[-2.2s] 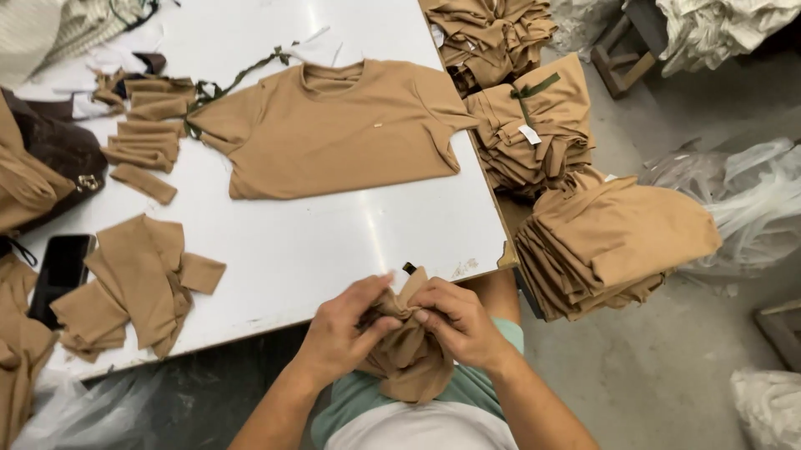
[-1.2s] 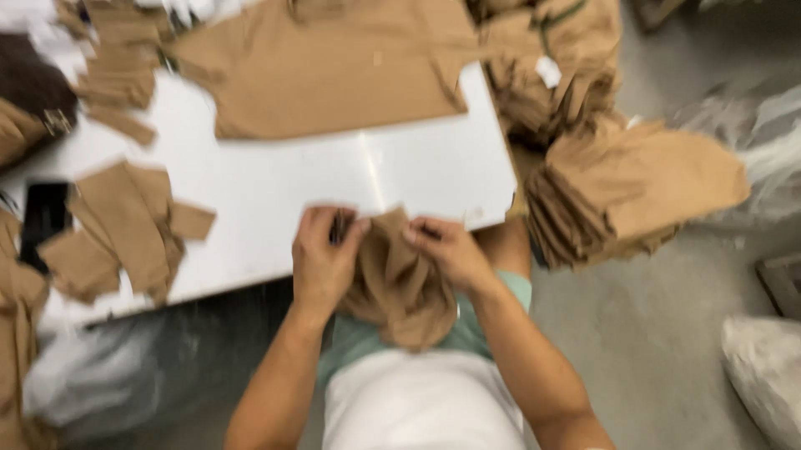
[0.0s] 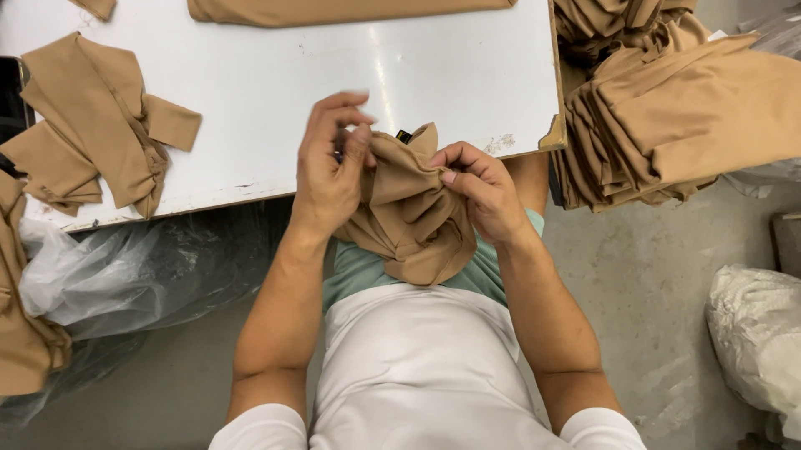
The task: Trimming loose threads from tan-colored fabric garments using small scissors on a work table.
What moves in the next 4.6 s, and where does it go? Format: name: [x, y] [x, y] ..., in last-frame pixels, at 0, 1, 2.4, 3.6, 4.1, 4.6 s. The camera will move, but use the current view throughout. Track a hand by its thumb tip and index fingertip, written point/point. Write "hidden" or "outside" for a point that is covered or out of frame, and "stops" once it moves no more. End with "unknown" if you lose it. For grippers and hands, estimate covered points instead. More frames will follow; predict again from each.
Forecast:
tan fabric garment: [411, 212] [427, 215] [426, 213] [420, 218] [421, 219] [426, 226]
left hand: [361, 123]/[368, 125] [402, 170]/[410, 130] [440, 193]/[426, 155] [441, 191]/[424, 155] [439, 192]/[422, 158] [435, 188]/[421, 153]
right hand: [441, 177]/[428, 166] [458, 150]/[439, 152] [457, 160]/[439, 157] [435, 179]/[431, 165] [433, 176]/[429, 171] [422, 187]/[421, 165]

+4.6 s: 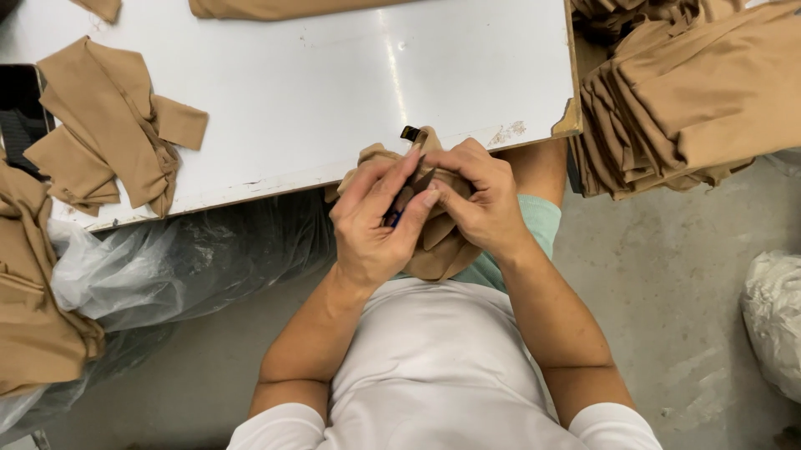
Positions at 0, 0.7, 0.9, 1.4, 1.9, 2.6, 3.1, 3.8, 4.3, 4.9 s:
tan fabric garment: [428, 222] [430, 236] [424, 235] [421, 211] [427, 230] [437, 250] [433, 240] [438, 237] [420, 229] [413, 220]
blue thread snips: [399, 204] [386, 172] [372, 173] [281, 113] [288, 99] stops
left hand: [435, 184]/[419, 148] [407, 166]/[402, 131] [395, 152]/[396, 130] [350, 76]/[337, 51] [449, 145]/[449, 142] [439, 179]/[446, 195] [369, 143]/[373, 158] [400, 197]/[403, 203] [329, 176]/[349, 148] [298, 112]/[324, 127]
right hand: [425, 181]/[424, 159] [442, 155]/[434, 150] [439, 144]/[430, 148] [485, 121]/[471, 126] [464, 140]/[449, 145] [436, 180]/[422, 179] [454, 187]/[462, 206] [458, 195]/[453, 203] [467, 196]/[464, 202] [433, 194]/[450, 205]

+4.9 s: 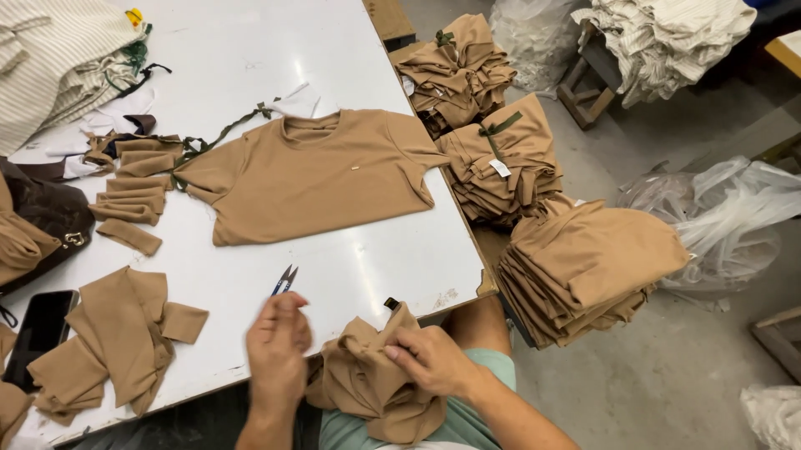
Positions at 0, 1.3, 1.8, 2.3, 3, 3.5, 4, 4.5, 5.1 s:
tan fabric garment: [376, 375] [405, 362] [406, 368] [407, 381] [403, 390] [401, 392] [400, 398] [406, 397] [401, 405]
left hand: [287, 298]/[305, 307] [399, 312]/[405, 300] [396, 306]/[392, 314] [379, 319]/[379, 332] [385, 326]/[388, 342] [378, 326]/[389, 337] [357, 330]/[363, 349] [338, 342]/[354, 366] [332, 355]/[347, 381]
right hand: [388, 349]/[404, 358] [437, 334]/[436, 298] [432, 332]/[424, 302] [391, 334]/[389, 330] [392, 333]/[383, 327] [386, 330]/[386, 335] [386, 339]/[372, 338] [377, 371]/[354, 389] [376, 390]/[376, 393]

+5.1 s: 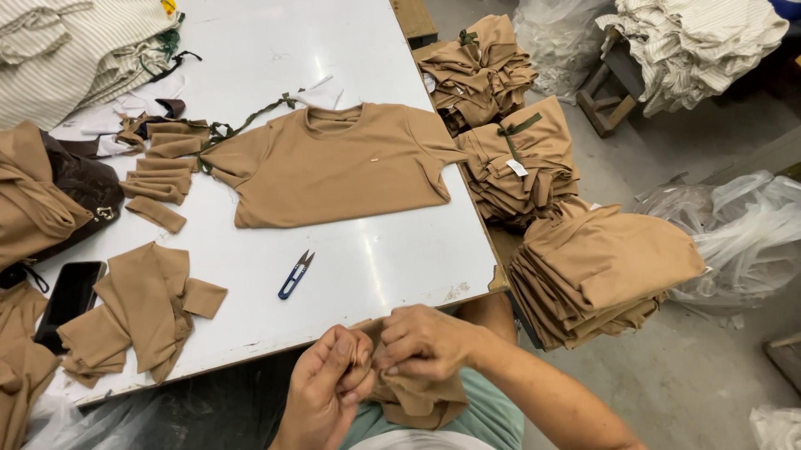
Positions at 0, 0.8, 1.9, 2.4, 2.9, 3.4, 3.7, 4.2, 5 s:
tan fabric garment: [411, 387] [398, 366] [399, 365] [395, 361] [389, 360] [385, 356] [380, 359] [391, 363] [383, 356]
blue thread snips: [295, 275] [295, 275] [295, 275] [295, 275] [295, 275] [295, 275] [286, 279] [327, 326] [338, 310]
left hand: [347, 335]/[360, 361] [354, 326]/[365, 334] [367, 325]/[376, 316] [373, 337]/[373, 321] [364, 319]/[371, 317] [343, 286]/[344, 287] [283, 290]/[273, 288] [353, 326]/[328, 309] [366, 306]/[342, 317]
right hand: [387, 372]/[386, 375] [425, 313]/[402, 319] [419, 319]/[412, 300] [421, 319]/[409, 297] [414, 331]/[400, 308] [414, 309]/[403, 309] [392, 311]/[388, 307] [402, 309]/[397, 311] [416, 303]/[417, 301]

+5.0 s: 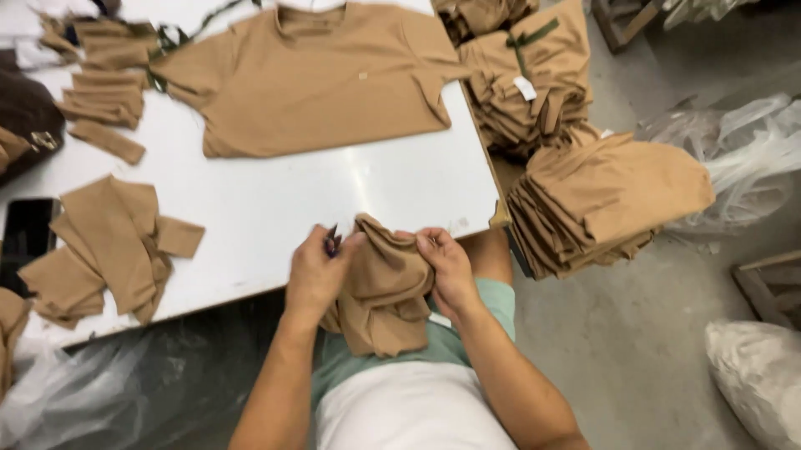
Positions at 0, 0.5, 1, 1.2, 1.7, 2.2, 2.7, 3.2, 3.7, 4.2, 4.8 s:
tan fabric garment: [382, 288] [382, 290] [386, 273] [392, 278] [396, 280] [378, 274] [375, 273] stops
blue thread snips: [332, 241] [340, 243] [363, 249] [373, 246] [372, 238] hidden hidden hidden hidden hidden [388, 271]
left hand: [362, 237]/[336, 248] [366, 225]/[344, 243] [387, 238]/[378, 243] [384, 232]/[380, 206] [396, 230]/[388, 222] [418, 270]/[402, 237] [420, 266]/[403, 235] [417, 265]/[402, 235] [416, 266]/[400, 236] stops
right hand: [417, 234]/[418, 231] [421, 232]/[417, 231] [434, 226]/[433, 216] [435, 237]/[436, 220] [416, 244]/[426, 221] [421, 243]/[429, 220] [419, 245]/[427, 223] [416, 246]/[425, 223] [417, 246]/[425, 223] [413, 246]/[422, 225] [410, 251]/[412, 240]

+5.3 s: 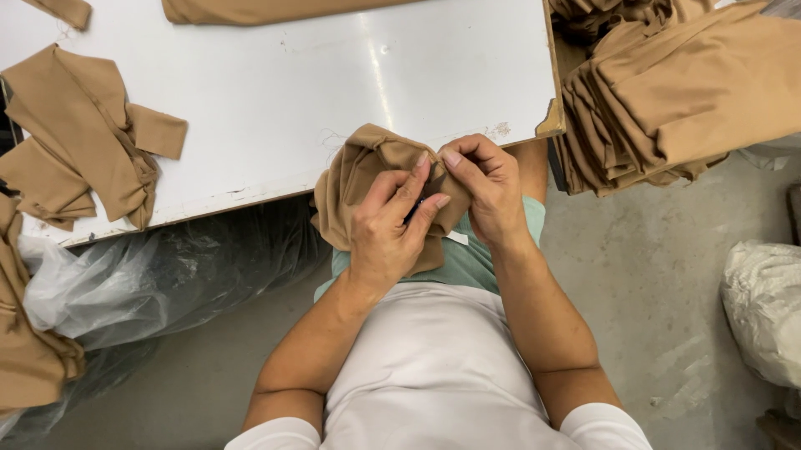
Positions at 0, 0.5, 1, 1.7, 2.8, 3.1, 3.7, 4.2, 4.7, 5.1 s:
tan fabric garment: [386, 198] [387, 200] [385, 201] [402, 203] [398, 205] [395, 206] [387, 206] [393, 215] [396, 227] [394, 235]
blue thread snips: [412, 210] [416, 210] [408, 204] [365, 181] hidden hidden [368, 207] [350, 192] [333, 196] [317, 200]
left hand: [443, 195]/[427, 157] [446, 201]/[435, 164] [433, 194]/[418, 156] [378, 172]/[376, 135] [402, 167]/[404, 172] [388, 169]/[394, 182] [384, 182]/[391, 196] [367, 167]/[384, 176] [353, 168]/[366, 179] [306, 152]/[325, 161]
right hand: [447, 154]/[441, 157] [449, 158]/[443, 170] [436, 197]/[435, 160] [428, 172]/[430, 169] [407, 185]/[407, 154] [398, 171]/[399, 165] [393, 170]/[399, 166] [385, 164]/[384, 154] [376, 164]/[376, 151] [379, 212]/[372, 167]

